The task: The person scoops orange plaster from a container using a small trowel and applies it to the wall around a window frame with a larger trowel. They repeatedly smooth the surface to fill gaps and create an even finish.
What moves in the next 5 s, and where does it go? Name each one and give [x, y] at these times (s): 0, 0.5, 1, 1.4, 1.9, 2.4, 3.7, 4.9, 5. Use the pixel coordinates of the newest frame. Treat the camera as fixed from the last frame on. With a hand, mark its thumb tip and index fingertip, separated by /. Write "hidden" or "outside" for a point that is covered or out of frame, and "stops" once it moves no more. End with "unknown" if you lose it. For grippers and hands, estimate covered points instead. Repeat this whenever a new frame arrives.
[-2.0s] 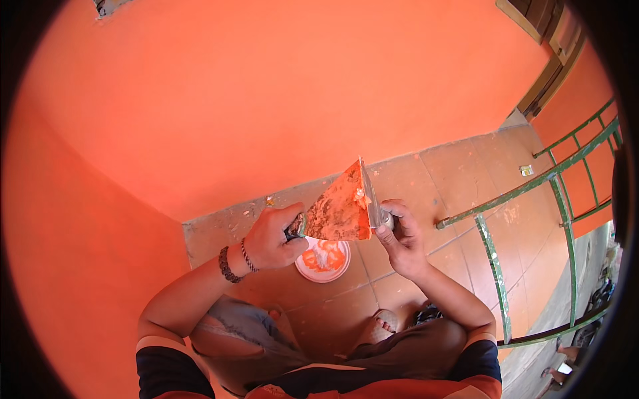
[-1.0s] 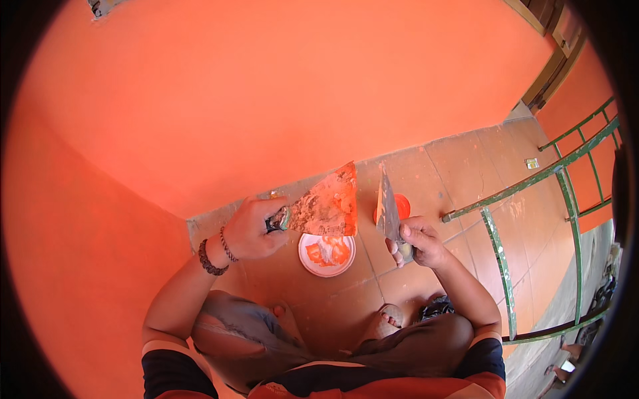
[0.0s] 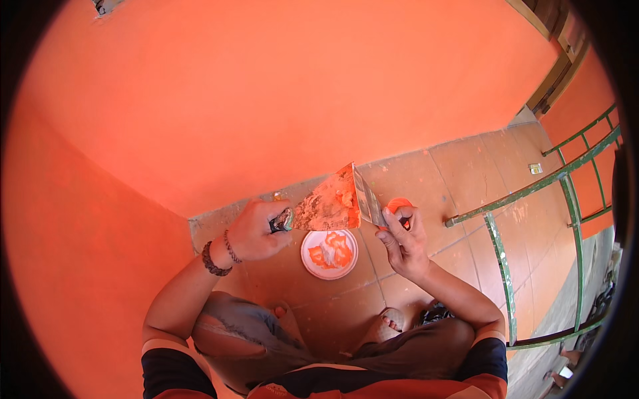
wide plaster-crusted putty knife with dark handle: [319, 208] [297, 186] [306, 183] [317, 190] [323, 195] [321, 192] [314, 222] [319, 249] [318, 249]
steel putty knife with pale wooden handle: [372, 207] [397, 212] [376, 216] [379, 216] [381, 214] [385, 210] [394, 213] [401, 235] [401, 235]
left hand: [283, 231]/[277, 222] [291, 216]/[273, 209] [291, 211]/[273, 207] [291, 218]/[282, 204] [299, 220]/[285, 211] [292, 214]/[283, 204] [302, 256]/[290, 256] [287, 271]/[276, 261] [286, 271]/[276, 261]
right hand: [379, 233]/[380, 211] [428, 231]/[415, 229] [398, 240]/[391, 245] [400, 238]/[391, 240] [403, 235]/[397, 248] [413, 235]/[405, 248] [405, 238]/[402, 217] [440, 234]/[423, 222] [441, 233]/[423, 222]

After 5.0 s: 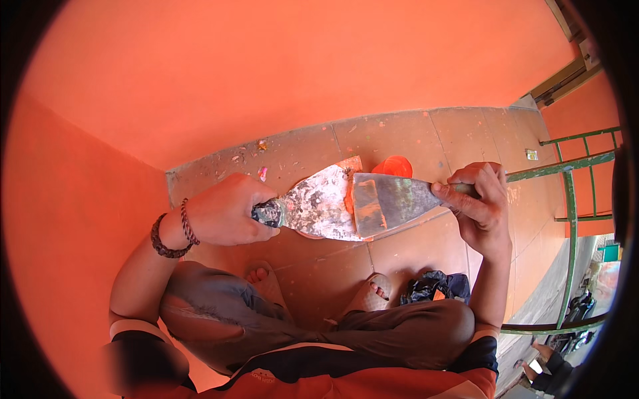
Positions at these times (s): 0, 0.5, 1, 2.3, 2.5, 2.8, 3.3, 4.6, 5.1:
wide plaster-crusted putty knife with dark handle: [310, 206] [309, 208] [311, 209] [299, 218] [299, 216] [297, 213] [293, 227] [295, 144] [310, 160]
steel putty knife with pale wooden handle: [407, 199] [410, 201] [415, 201] [394, 202] [388, 191] [389, 184] [365, 210] [396, 147] [367, 156]
left hand: [271, 232]/[258, 220] [269, 233]/[255, 222] [270, 231]/[257, 221] [267, 244]/[251, 233] [268, 247]/[254, 236] [261, 251]/[260, 246] [258, 234]/[250, 254] [257, 169]/[247, 150] [276, 187]/[264, 165]
right hand: [451, 202]/[436, 186] [459, 208]/[440, 190] [468, 211]/[450, 190] [450, 201]/[429, 184] [453, 192]/[434, 182] [445, 180]/[429, 174] [383, 204]/[380, 205] [399, 184]/[387, 159] [373, 186]/[374, 160]

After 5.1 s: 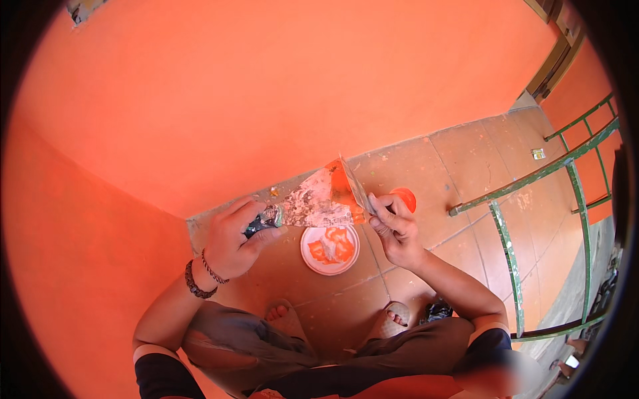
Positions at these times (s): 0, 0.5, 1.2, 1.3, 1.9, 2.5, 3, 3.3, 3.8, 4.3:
wide plaster-crusted putty knife with dark handle: [308, 206] [303, 215] [287, 189] [289, 193] [294, 200] [286, 219] [313, 219] [309, 234] [285, 207] [294, 188]
steel putty knife with pale wooden handle: [360, 196] [375, 207] [363, 221] [363, 219] [371, 222] [399, 225] [385, 204] [370, 221] [380, 219] [355, 221]
left hand: [280, 233]/[269, 214] [272, 238]/[261, 219] [270, 219]/[242, 215] [267, 218]/[245, 212] [245, 210]/[253, 195] [243, 202]/[248, 194] [296, 253]/[281, 244] [288, 263]/[272, 254] [275, 246]/[260, 240] [285, 213]/[276, 205]
right hand: [370, 222]/[365, 199] [396, 220]/[384, 204] [397, 235]/[385, 247] [396, 230]/[383, 244] [408, 237]/[383, 230] [439, 244]/[412, 245] [398, 232]/[392, 208] [394, 231]/[381, 216] [412, 222]/[394, 211] [395, 236]/[371, 237]

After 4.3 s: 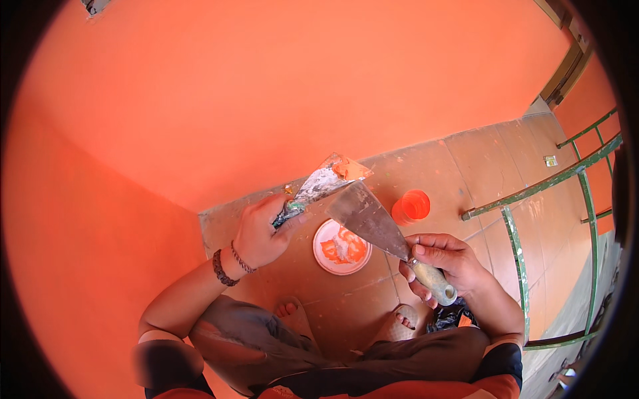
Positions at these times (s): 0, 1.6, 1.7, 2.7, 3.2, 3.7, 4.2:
wide plaster-crusted putty knife with dark handle: [313, 190] [316, 239] [316, 236] [311, 213] [299, 202] [257, 201] [242, 174]
steel putty knife with pale wooden handle: [379, 228] [396, 227] [398, 222] [386, 207] [399, 208] [376, 178] [378, 104]
left hand: [303, 216]/[293, 207] [294, 262]/[280, 261] [292, 260]/[278, 259] [300, 244]/[281, 231] [286, 230]/[278, 225] [252, 226]/[247, 227] [267, 192]/[261, 202]
right hand: [421, 246]/[395, 246] [428, 227]/[411, 216] [431, 225]/[413, 213] [429, 233]/[410, 208] [436, 220]/[422, 207] [408, 185]/[386, 185] [410, 140]/[385, 118]

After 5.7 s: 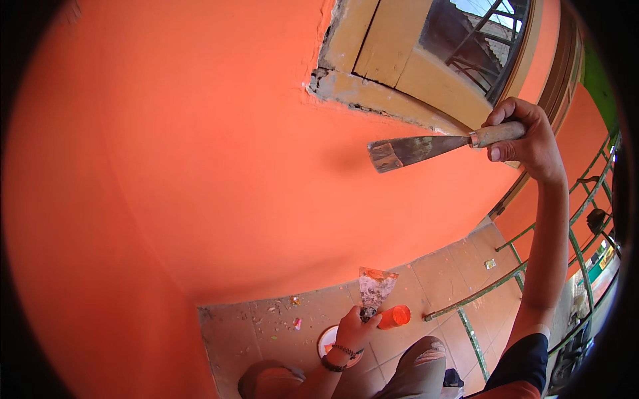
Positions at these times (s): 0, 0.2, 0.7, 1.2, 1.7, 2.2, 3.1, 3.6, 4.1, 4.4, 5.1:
wide plaster-crusted putty knife with dark handle: [372, 296] [368, 295] [362, 296] [355, 302] [315, 308] [308, 306] [302, 308] [300, 304] [290, 309] [286, 316] [292, 305]
steel putty knife with pale wooden handle: [427, 148] [422, 138] [405, 81] [371, 103] [363, 95] [344, 107] [353, 213] [325, 197] [313, 190] [307, 190] [311, 194]
left hand: [382, 315]/[366, 314] [378, 316]/[361, 315] [370, 316]/[355, 316] [349, 322]/[339, 316] [308, 328]/[302, 322] [303, 323]/[297, 320] [298, 325]/[292, 319] [296, 325]/[292, 317] [293, 324]/[289, 319] stops
right hand: [487, 155]/[494, 120] [495, 141]/[498, 104] [473, 47]/[455, 27] [432, 140]/[476, 63] [406, 124]/[451, 72] [372, 117]/[419, 75] [357, 253]/[333, 238] [307, 235]/[314, 217] [297, 224]/[306, 209] [292, 222]/[301, 208] [298, 229]/[307, 215]

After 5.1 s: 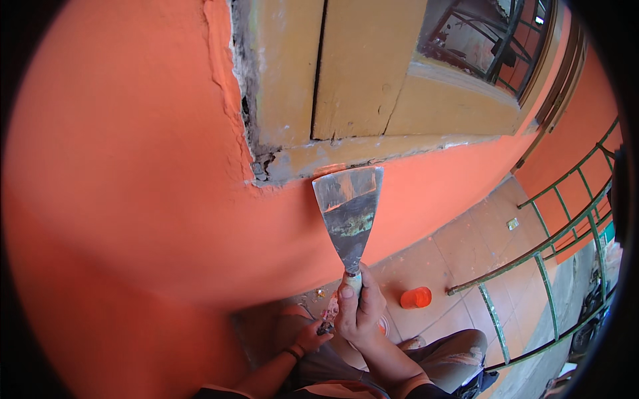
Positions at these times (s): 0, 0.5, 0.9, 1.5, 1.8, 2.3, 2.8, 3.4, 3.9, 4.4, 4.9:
wide plaster-crusted putty knife with dark handle: [330, 315] [327, 316] [331, 314] [335, 312] [335, 311] [331, 313] [331, 313] [348, 312] [387, 305] [362, 294] [327, 312]
steel putty knife with pale wooden handle: [350, 229] [356, 237] [382, 242] [373, 236] [372, 257] [401, 260] [441, 298] [440, 293] [415, 337] [403, 340] [408, 298]
left hand: [332, 335]/[327, 326] [332, 335]/[327, 328] [332, 335]/[327, 328] [332, 335]/[326, 326] [332, 334]/[327, 327] [329, 335]/[323, 327] [328, 335]/[322, 331] [344, 335]/[338, 330] [373, 340]/[370, 332] [350, 331]/[346, 324] [324, 331]/[315, 327]
right hand: [339, 287]/[349, 263] [340, 282]/[346, 260] [349, 287]/[360, 264] [354, 277]/[379, 257] [358, 291]/[374, 268] [404, 302]/[368, 302] [441, 334]/[415, 333] [429, 328]/[437, 316] [415, 351]/[432, 344] [414, 350]/[429, 342] [401, 331]/[389, 321]

